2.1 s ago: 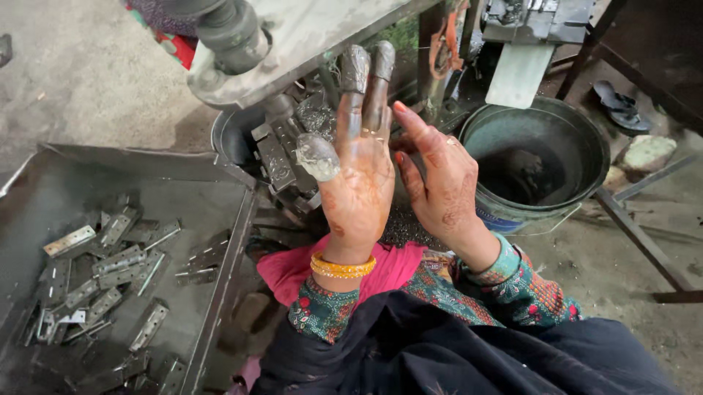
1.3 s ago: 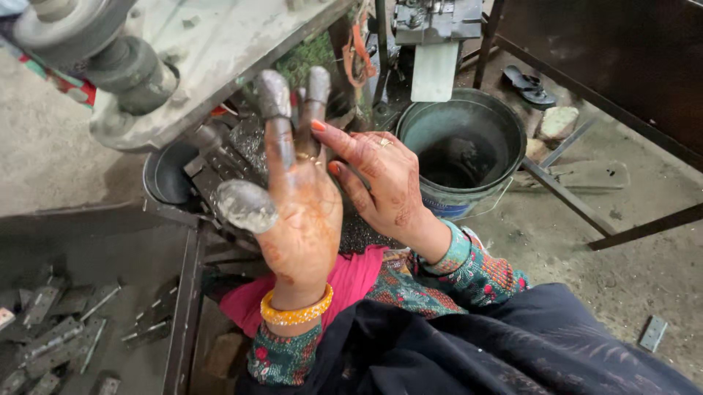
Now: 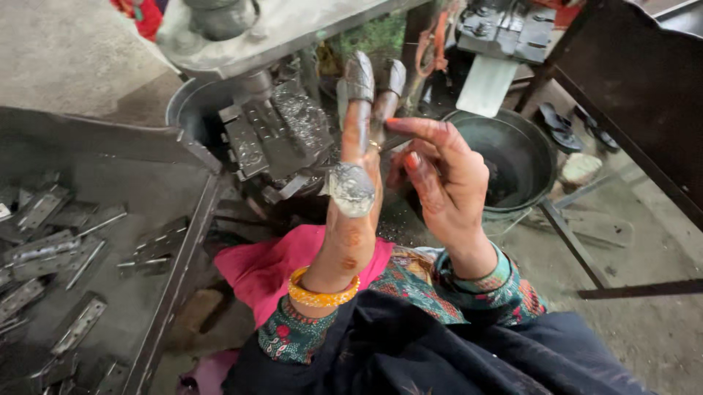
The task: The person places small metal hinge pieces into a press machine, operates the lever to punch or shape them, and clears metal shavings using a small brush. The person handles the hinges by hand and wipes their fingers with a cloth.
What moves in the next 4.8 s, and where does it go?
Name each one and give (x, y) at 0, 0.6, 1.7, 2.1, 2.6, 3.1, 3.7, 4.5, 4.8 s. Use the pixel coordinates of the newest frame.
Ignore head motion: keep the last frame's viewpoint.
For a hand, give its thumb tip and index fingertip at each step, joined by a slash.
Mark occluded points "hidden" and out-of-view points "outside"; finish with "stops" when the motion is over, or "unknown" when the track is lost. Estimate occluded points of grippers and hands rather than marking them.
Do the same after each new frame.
left hand: (373, 156)/(363, 83) (274, 162)/(364, 88) (409, 248)/(414, 240) (406, 247)/(412, 239) (406, 251)/(412, 240) (405, 252)/(411, 242) (408, 251)/(412, 239) stops
right hand: (411, 151)/(399, 120) (400, 157)/(391, 126) (300, 270)/(296, 273) (303, 268)/(300, 270) stops

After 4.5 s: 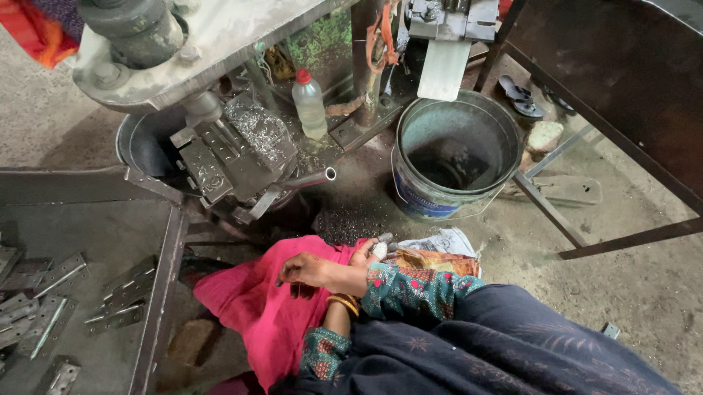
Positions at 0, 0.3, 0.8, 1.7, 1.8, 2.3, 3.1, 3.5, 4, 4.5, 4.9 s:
left hand: (384, 249)/(387, 236) (386, 247)/(386, 234) (394, 250)/(392, 235) (389, 249)/(388, 234) (388, 249)/(387, 234) (378, 252)/(382, 238) (379, 246)/(387, 237) (357, 244)/(363, 234) (348, 246)/(354, 236) stops
right hand: (280, 276)/(279, 282) (280, 278)/(280, 284) (286, 280)/(283, 283) (286, 277)/(282, 281) (283, 278)/(278, 281) (287, 265)/(286, 265) (372, 225)/(377, 200) (296, 298)/(284, 296) (301, 289)/(287, 290) (296, 295)/(282, 295) (296, 292)/(282, 293)

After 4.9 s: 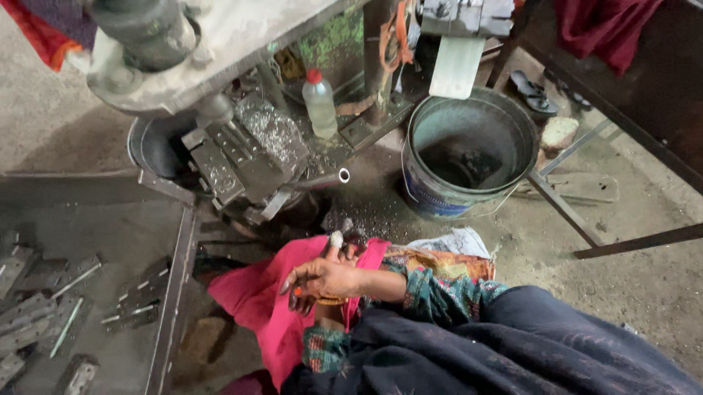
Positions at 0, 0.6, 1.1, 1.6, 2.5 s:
right hand: (295, 292)/(282, 293) (299, 292)/(284, 293) (302, 283)/(288, 281) (291, 301)/(278, 300) (321, 269)/(299, 263)

